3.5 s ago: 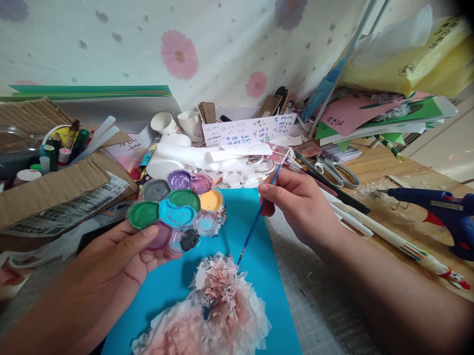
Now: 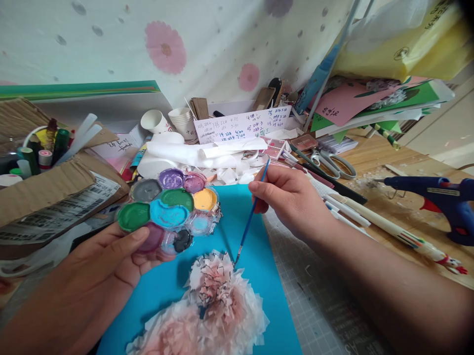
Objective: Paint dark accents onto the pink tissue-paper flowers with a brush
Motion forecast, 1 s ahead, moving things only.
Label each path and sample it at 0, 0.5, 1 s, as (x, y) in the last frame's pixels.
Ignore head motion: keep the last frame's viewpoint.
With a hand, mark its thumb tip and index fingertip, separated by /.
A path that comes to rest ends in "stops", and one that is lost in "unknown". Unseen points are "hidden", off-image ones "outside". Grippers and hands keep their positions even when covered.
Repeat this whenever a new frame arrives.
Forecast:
thin blue paintbrush: (252, 212) (250, 200) (244, 205)
right hand: (249, 185)/(254, 199) (250, 175)/(260, 191) (244, 181)/(250, 196)

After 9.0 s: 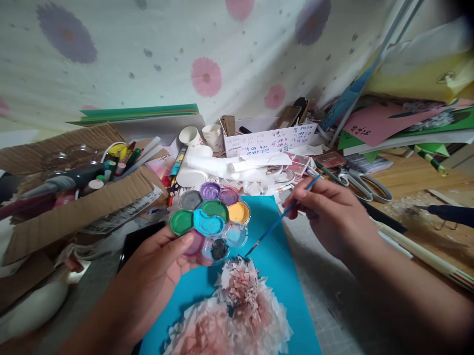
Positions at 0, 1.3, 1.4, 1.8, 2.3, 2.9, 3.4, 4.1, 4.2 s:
thin blue paintbrush: (283, 216) (282, 211) (286, 209) (278, 224) (272, 225) stops
right hand: (290, 189)/(294, 199) (291, 195)/(294, 206) (294, 191)/(299, 204) (283, 197)/(288, 205) (275, 203)/(282, 210) (278, 200)/(286, 208) stops

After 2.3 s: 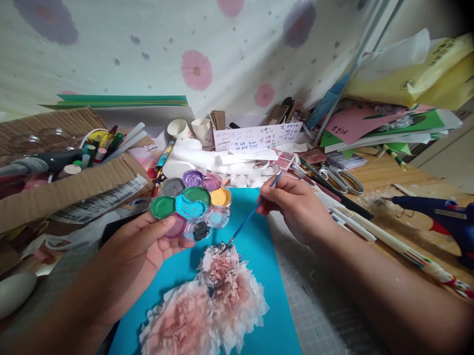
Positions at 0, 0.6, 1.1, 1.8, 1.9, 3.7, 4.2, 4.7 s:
right hand: (256, 190)/(263, 197) (258, 187)/(266, 195) (259, 187)/(266, 195) (260, 186)/(267, 196) (259, 188)/(265, 196) (265, 186)/(268, 195) (261, 188)/(266, 196) (264, 184)/(268, 193)

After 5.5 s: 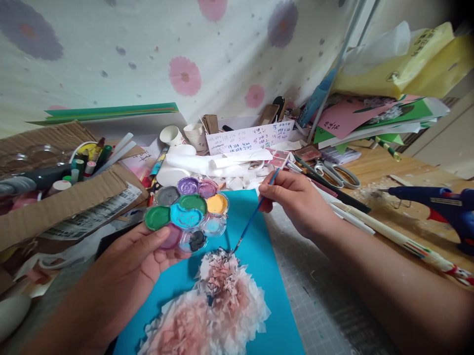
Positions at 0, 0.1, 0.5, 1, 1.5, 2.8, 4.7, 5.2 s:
thin blue paintbrush: (256, 210) (257, 210) (257, 211) (258, 208) (248, 205) (257, 214) (257, 219) (259, 220)
left hand: (179, 221)/(172, 219) (180, 223)/(171, 221) (178, 221)/(174, 220) (177, 224)/(179, 222) (172, 228)/(179, 225) (177, 222)/(164, 228) unknown
right hand: (256, 188)/(263, 196) (258, 188)/(263, 196) (258, 187)/(264, 197) (265, 178)/(270, 188) (256, 189)/(260, 195) (257, 188)/(264, 197) stops

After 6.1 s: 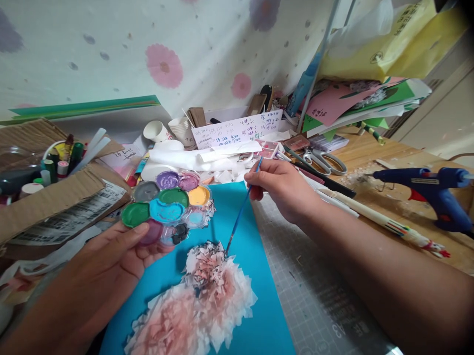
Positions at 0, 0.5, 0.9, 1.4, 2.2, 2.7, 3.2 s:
thin blue paintbrush: (244, 206) (244, 208) (244, 209) (247, 209) (243, 197) (229, 198) (234, 201)
left hand: (152, 223)/(149, 223) (152, 225)/(147, 222) (154, 224)/(148, 223) (157, 227)/(147, 225) (157, 219)/(162, 216) (154, 224)/(160, 221) (155, 222)/(163, 217)
right hand: (242, 178)/(250, 189) (242, 181)/(250, 190) (242, 182)/(249, 190) (243, 185)/(249, 191) (249, 166)/(254, 177) (237, 178)/(241, 184) (243, 170)/(249, 181)

